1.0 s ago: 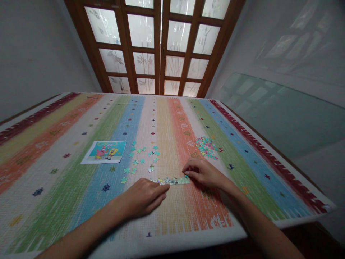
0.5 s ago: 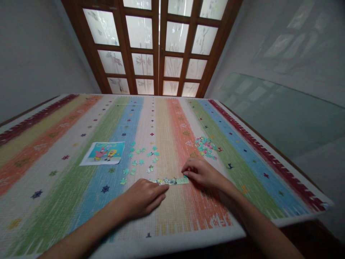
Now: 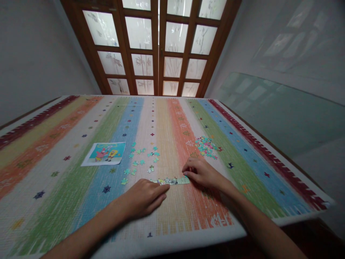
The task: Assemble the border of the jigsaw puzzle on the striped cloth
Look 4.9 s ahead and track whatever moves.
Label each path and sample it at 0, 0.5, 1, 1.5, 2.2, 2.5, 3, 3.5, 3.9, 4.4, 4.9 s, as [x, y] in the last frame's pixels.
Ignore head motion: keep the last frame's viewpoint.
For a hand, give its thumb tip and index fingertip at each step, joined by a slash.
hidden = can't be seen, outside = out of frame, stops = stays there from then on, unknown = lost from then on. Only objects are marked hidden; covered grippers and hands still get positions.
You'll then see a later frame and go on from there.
turquoise puzzle piece: hidden hidden hidden hidden hidden hidden hidden hidden hidden [127, 150] [149, 166]
left hand: [164, 196]/[168, 194] [163, 194]/[169, 190] [137, 156]/[141, 151] [130, 155]/[138, 148] [121, 149]/[124, 149] [123, 150]/[125, 150] [127, 153]/[129, 151] [132, 154]/[135, 149] [131, 154]/[134, 147] [130, 154]/[131, 146] [147, 171]/[151, 165]

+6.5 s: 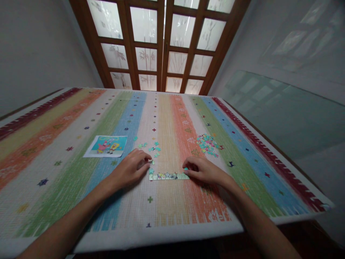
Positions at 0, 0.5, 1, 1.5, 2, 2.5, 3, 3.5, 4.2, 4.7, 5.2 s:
left hand: [150, 165]/[152, 164] [152, 172]/[148, 173] [150, 171]/[149, 173] [149, 165]/[149, 168] [149, 163]/[148, 166] [145, 159]/[146, 156] [151, 178]/[140, 181] [150, 180]/[141, 183] [151, 183]/[142, 185] [127, 147]/[127, 149] [127, 149]/[129, 149]
right hand: [186, 172]/[185, 171] [186, 173]/[185, 171] [186, 173]/[184, 172] [187, 171]/[185, 172] [187, 171]/[184, 172] [188, 174]/[186, 171] [189, 181]/[189, 172] [190, 181]/[189, 173] [191, 183]/[189, 174] [191, 184]/[188, 174] [185, 184]/[189, 174]

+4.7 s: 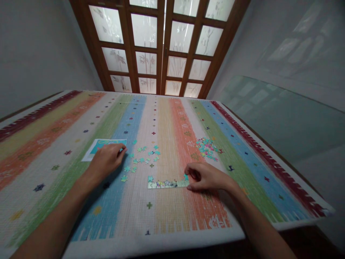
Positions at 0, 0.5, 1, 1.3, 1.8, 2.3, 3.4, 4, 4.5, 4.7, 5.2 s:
turquoise puzzle piece: hidden hidden [156, 148] [156, 148] [156, 147] [156, 148] [169, 149] [182, 160] stops
left hand: [126, 151]/[126, 152] [126, 153]/[128, 153] [128, 155]/[136, 154] [129, 155]/[134, 155] [128, 155]/[131, 155] [129, 155]/[130, 155] [129, 151]/[129, 152] [150, 165]/[152, 156] [160, 166]/[161, 158] [162, 167]/[162, 159] [145, 152]/[145, 146]
right hand: [191, 188]/[188, 178] [184, 188]/[188, 178] [178, 169]/[183, 173] [170, 162]/[171, 164] [157, 148]/[157, 147] [158, 148]/[157, 148] [171, 151]/[170, 149] [185, 162]/[181, 161] [189, 159]/[184, 160] [189, 160]/[185, 161] [188, 162]/[184, 164]

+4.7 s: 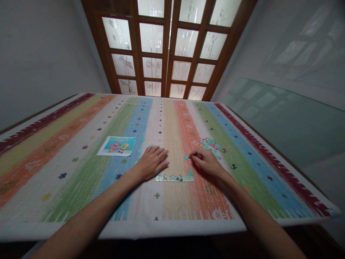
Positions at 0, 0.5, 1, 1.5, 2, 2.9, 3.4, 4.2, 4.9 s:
turquoise puzzle piece: hidden hidden hidden [144, 144] [145, 145] [157, 168] stops
left hand: [168, 162]/[168, 156] [152, 149]/[152, 143] [143, 143]/[143, 141] [144, 145]/[143, 145] [143, 145]/[144, 145] [159, 163]/[160, 168] [158, 161]/[160, 164] [159, 167]/[156, 169] [163, 173]/[155, 171]

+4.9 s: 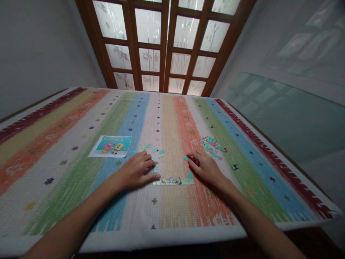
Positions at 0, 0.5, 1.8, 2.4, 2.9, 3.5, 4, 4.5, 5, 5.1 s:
turquoise puzzle piece: [185, 158] [185, 159] [186, 159] [186, 159] [185, 159] [185, 159] [185, 159] [187, 161] [188, 168] [189, 169]
left hand: [161, 176]/[152, 173] [160, 176]/[152, 173] [164, 188]/[167, 189] [165, 189]/[164, 191] [166, 189]/[166, 189] [166, 188]/[165, 190] [166, 189]/[166, 190] stops
right hand: [189, 160]/[186, 158] [188, 161]/[185, 159] [188, 161]/[186, 159] [188, 161]/[186, 160] [188, 161]/[186, 160] [188, 161]/[186, 160] [189, 161]/[186, 160] [188, 161]/[191, 164] [191, 167]/[189, 169] [192, 168]/[188, 169]

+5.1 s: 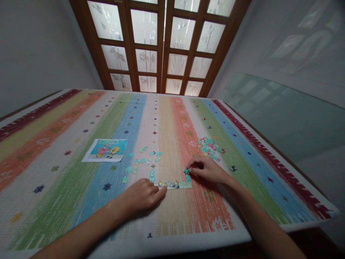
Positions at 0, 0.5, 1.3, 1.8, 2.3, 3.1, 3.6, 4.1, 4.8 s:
turquoise puzzle piece: hidden hidden hidden hidden hidden [131, 155] [131, 155] [131, 156] [138, 156]
left hand: [161, 194]/[165, 192] [161, 194]/[164, 193] [161, 194]/[164, 192] [161, 193]/[165, 192] [162, 194]/[165, 192] [159, 184]/[158, 179] [130, 154]/[127, 154] [130, 155]/[127, 156] [138, 156]/[137, 156]
right hand: [190, 171]/[186, 172] [189, 171]/[187, 173] [189, 171]/[188, 170] [191, 188]/[187, 173] [190, 182]/[189, 173] [188, 173]/[189, 175] [194, 170]/[188, 173] stops

